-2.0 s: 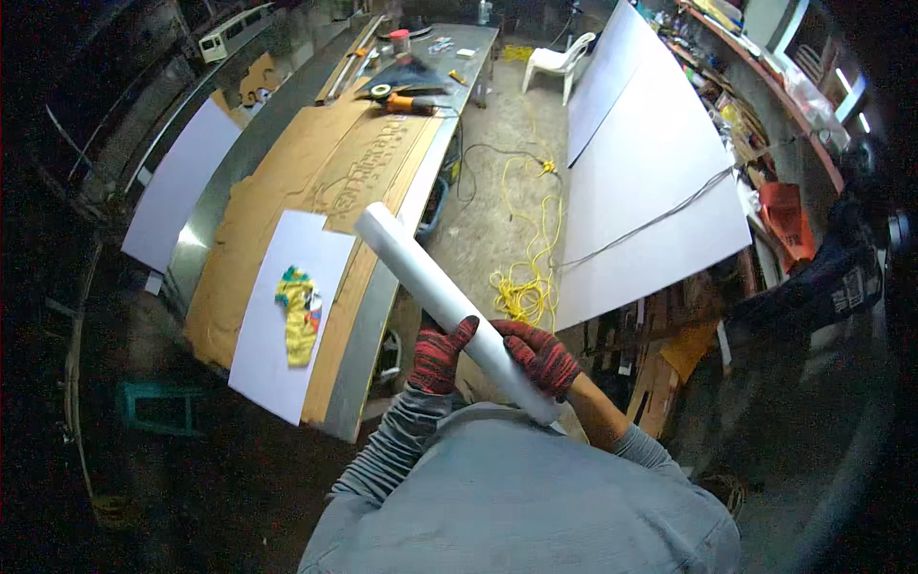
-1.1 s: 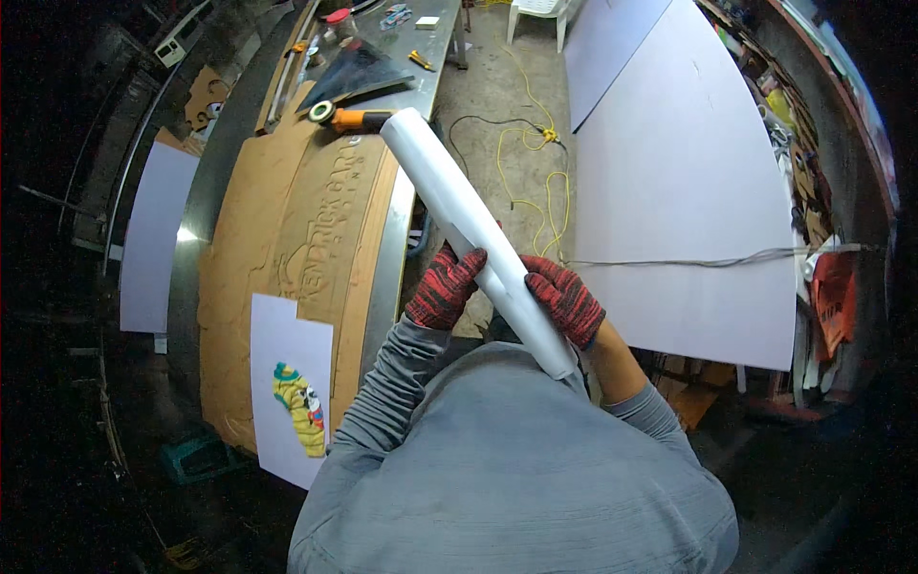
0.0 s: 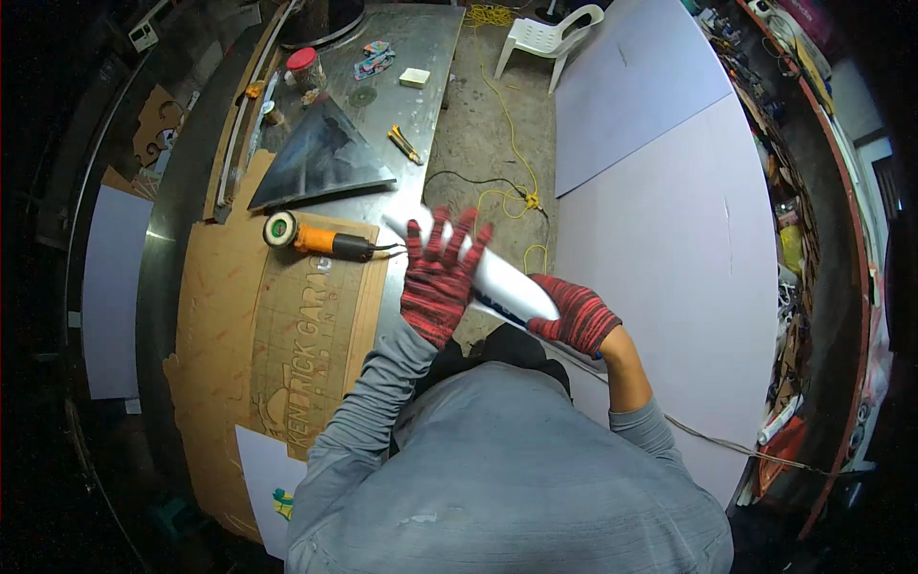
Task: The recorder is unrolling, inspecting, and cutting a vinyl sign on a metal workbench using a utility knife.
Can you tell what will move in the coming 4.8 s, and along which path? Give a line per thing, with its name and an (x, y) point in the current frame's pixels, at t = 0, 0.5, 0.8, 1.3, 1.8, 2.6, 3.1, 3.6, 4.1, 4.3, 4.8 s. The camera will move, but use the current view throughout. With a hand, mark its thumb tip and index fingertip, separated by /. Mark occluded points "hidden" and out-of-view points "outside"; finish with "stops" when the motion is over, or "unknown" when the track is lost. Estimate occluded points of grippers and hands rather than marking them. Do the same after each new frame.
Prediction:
rolled white vinyl sign with blue and yellow print: (485, 276) (493, 180) (579, 167) (582, 129) (567, 63) (513, 19) outside outside (430, 17) outside (411, 61)
left hand: (471, 274)/(486, 224) (483, 235)/(457, 202) (559, 216)/(543, 167) (588, 175)/(559, 145) (569, 107)/(534, 76) (520, 48)/(524, 41) (515, 41)/(517, 39) (505, 43)/(503, 43) (475, 21)/(471, 20) (456, 4)/outside (438, 56)/(405, 68)
right hand: (537, 325)/(533, 282) (505, 249)/(515, 221) (560, 189)/(574, 171) (602, 155)/(595, 155) (597, 100)/(595, 101) (553, 8)/(552, 9) outside outside outside outside (408, 98)/(395, 82)

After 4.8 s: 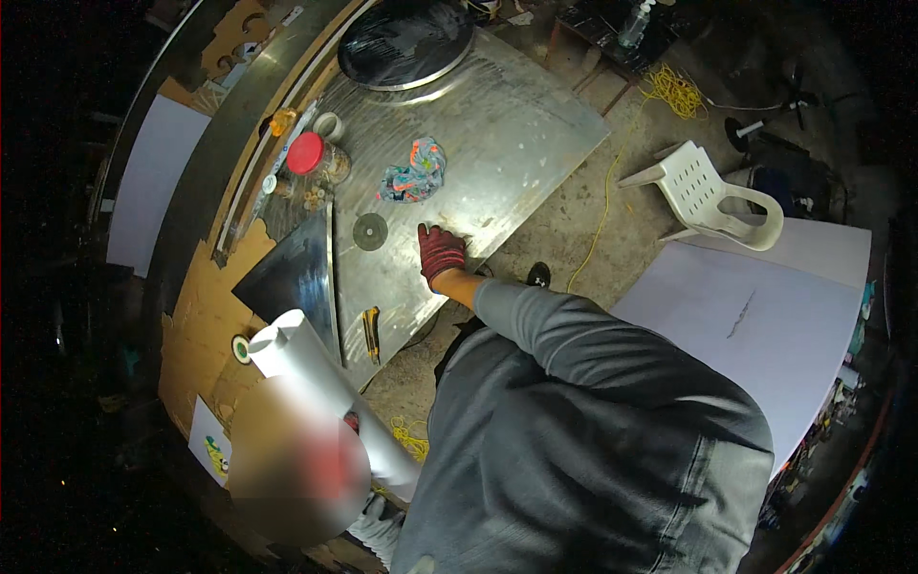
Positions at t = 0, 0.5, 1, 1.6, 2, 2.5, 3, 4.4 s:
rolled white vinyl sign with blue and yellow print: (327, 395) (355, 298) (614, 255) (703, 286) (697, 287) (703, 290) (651, 276) (487, 378)
small cream rectangular block: hidden (491, 216) (828, 391) (803, 453) (798, 442) (832, 426) hidden hidden
blue and orange patterned rag: (415, 172) (415, 172) (415, 172) (415, 172) (415, 172) (415, 172) (415, 172) (439, 125)
left hand: (352, 416)/(320, 396) (369, 320)/(357, 322) (614, 268)/(572, 247) (692, 307)/(704, 272) (682, 311)/(700, 274) (690, 318)/(695, 283) (636, 316)/(636, 286) (503, 371)/(474, 371)
right hand: (426, 261)/(427, 226) (482, 238)/(507, 199) (817, 382)/(834, 401) (794, 457)/(806, 458) (787, 450)/(801, 444) (823, 431)/(835, 428) (855, 401)/(864, 411) (449, 122)/(455, 121)

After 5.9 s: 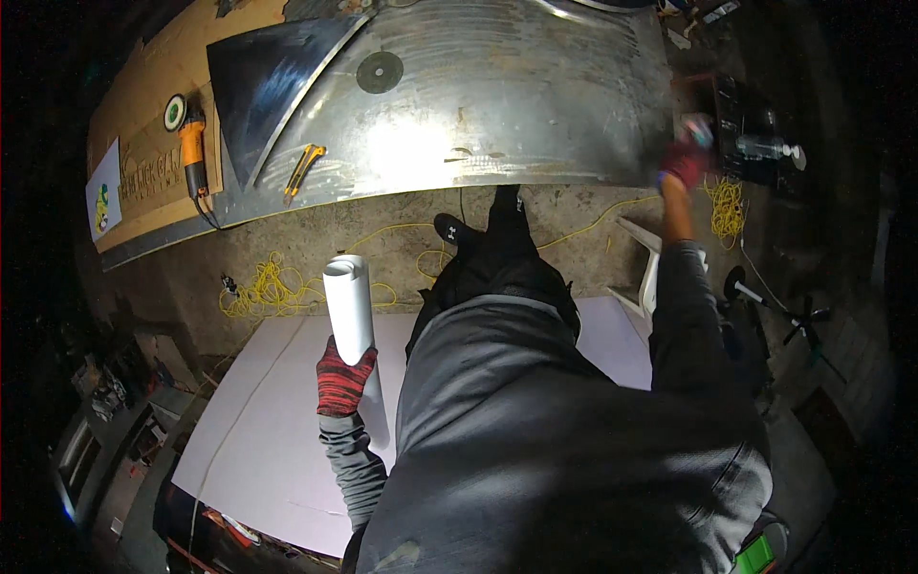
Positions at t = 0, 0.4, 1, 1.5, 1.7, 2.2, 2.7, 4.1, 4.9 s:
rolled white vinyl sign with blue and yellow print: (356, 344) (357, 334) (401, 327) (433, 370) (429, 362) (400, 312) (329, 297) (326, 295) (361, 337)
blue and orange patterned rag: (694, 133) (430, 149) (472, 105) (416, 121) (416, 121) (416, 121) (416, 121) (349, 86) (324, 121)
dark round cutting disc: (380, 72) (380, 72) (380, 72) (380, 72) (377, 75) (380, 78) (337, 29) hidden hidden
left hand: (374, 352)/(349, 335) (377, 343)/(350, 322) (420, 336)/(390, 325) (448, 366)/(419, 363) (445, 358)/(417, 356) (421, 324)/(397, 320) (343, 301)/(325, 294) (334, 284)/(317, 279) (362, 325)/(348, 324)
right hand: (658, 137)/(667, 127) (422, 157)/(421, 159) (479, 115)/(473, 111) (411, 105)/(411, 87) (388, 90)/(390, 49) (383, 94)/(395, 54) (349, 19)/(364, 13) (364, 108)/(353, 84) (327, 137)/(322, 121)

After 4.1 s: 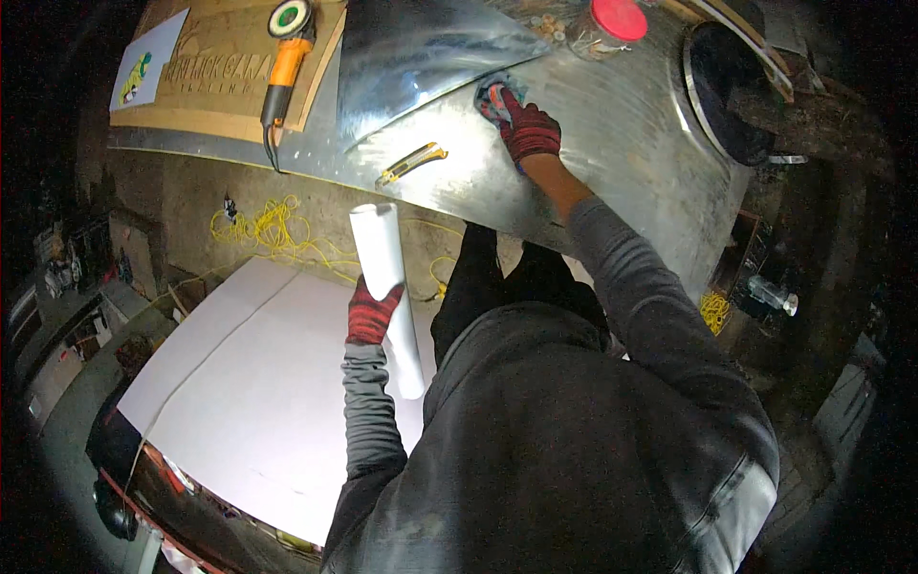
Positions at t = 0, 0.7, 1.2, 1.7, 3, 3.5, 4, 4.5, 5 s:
rolled white vinyl sign with blue and yellow print: (386, 294) (397, 341) (392, 336) (462, 298) (485, 349) (503, 337) (553, 359) (511, 361) (505, 334)
blue and orange patterned rag: (498, 99) (451, 117) (481, 140) (693, 231) (665, 114) (655, 44) stops
left hand: (400, 289)/(378, 272) (405, 331)/(384, 321) (403, 331)/(382, 317) (475, 307)/(455, 281) (504, 353)/(473, 339) (524, 353)/(489, 333) (552, 397)/(539, 326) (465, 384)/(460, 311) (450, 365)/(449, 291)
right hand: (500, 130)/(500, 98) (448, 135)/(447, 114) (484, 168)/(478, 145) (678, 241)/(675, 242) (670, 122)/(678, 104) (614, 207)/(615, 180) (603, 405)/(569, 313) (563, 402)/(543, 347) (595, 376)/(565, 295)

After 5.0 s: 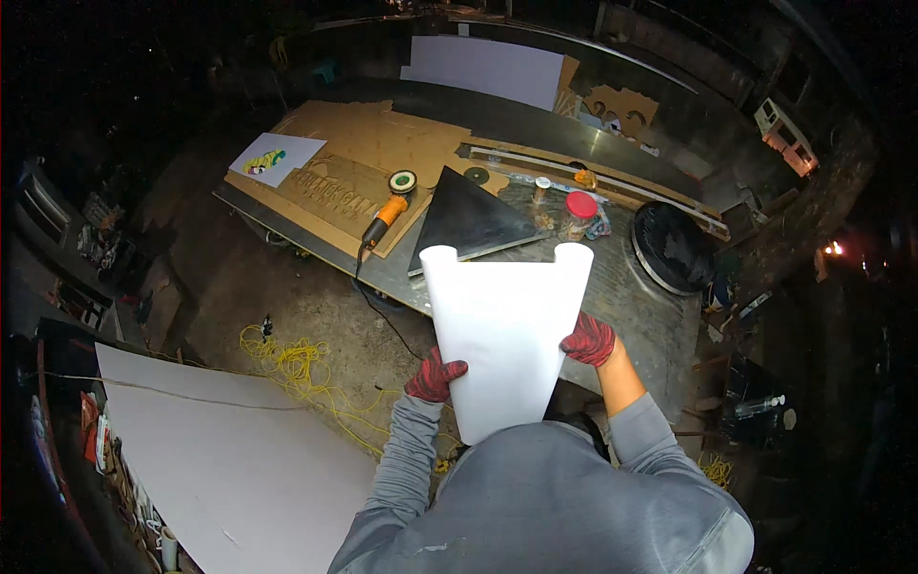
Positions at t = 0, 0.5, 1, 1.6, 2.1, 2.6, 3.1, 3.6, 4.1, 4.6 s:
rolled white vinyl sign with blue and yellow print: (505, 342) (482, 323) (501, 315) (512, 323) (511, 332) (554, 382) (539, 430) (539, 413) (568, 383) (586, 375)
left hand: (464, 368)/(468, 339) (422, 344)/(432, 323) (428, 342)/(435, 320) (424, 349)/(427, 327) (402, 377)/(407, 343) (434, 382)/(428, 345) (459, 384)/(454, 356) (487, 373)/(490, 359) (499, 395)/(511, 386) (508, 392)/(512, 391)
right hand: (564, 342)/(540, 308) (565, 358)/(541, 328) (592, 346)/(569, 313) (624, 339)/(594, 306) (637, 338)/(626, 299) (657, 357)/(637, 362) (590, 448)/(586, 428) (609, 411)/(604, 393) (663, 366)/(655, 349) (682, 351)/(671, 338)

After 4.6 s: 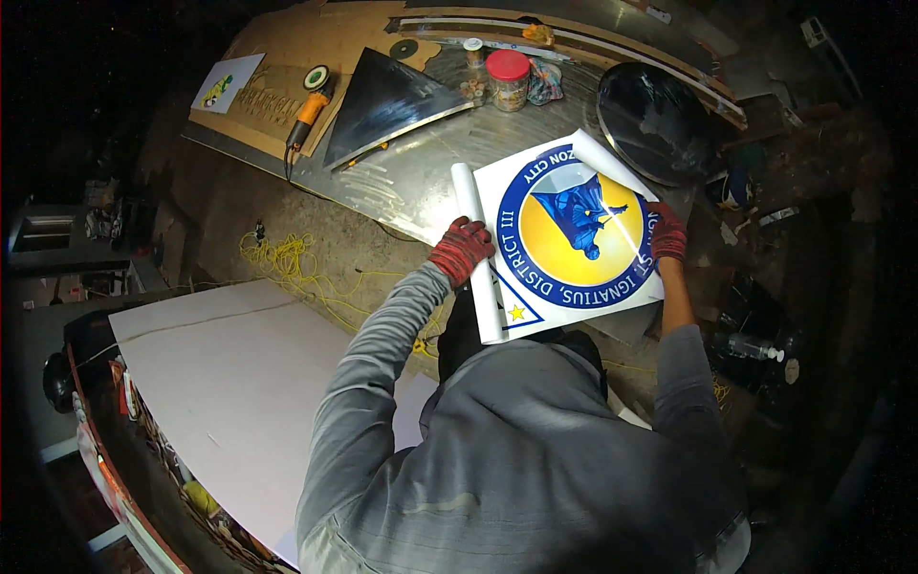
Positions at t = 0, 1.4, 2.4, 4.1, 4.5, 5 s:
rolled white vinyl sign with blue and yellow print: (559, 237) (517, 197) (524, 197) (511, 200) (513, 210) (515, 219)
yellow and black utility knife: (367, 154) (367, 154) (349, 171) (501, 263) (524, 259) hidden
left hand: (480, 256)/(485, 254) (530, 213)/(531, 204) (533, 219)/(530, 213) (530, 236)/(529, 222) (520, 232)/(524, 218) (479, 220)/(490, 214)
right hand: (662, 221)/(650, 205) (384, 190)/(373, 183) (363, 189)/(356, 183) (492, 223)/(487, 228) (515, 264)/(522, 244) (538, 249)/(534, 227)

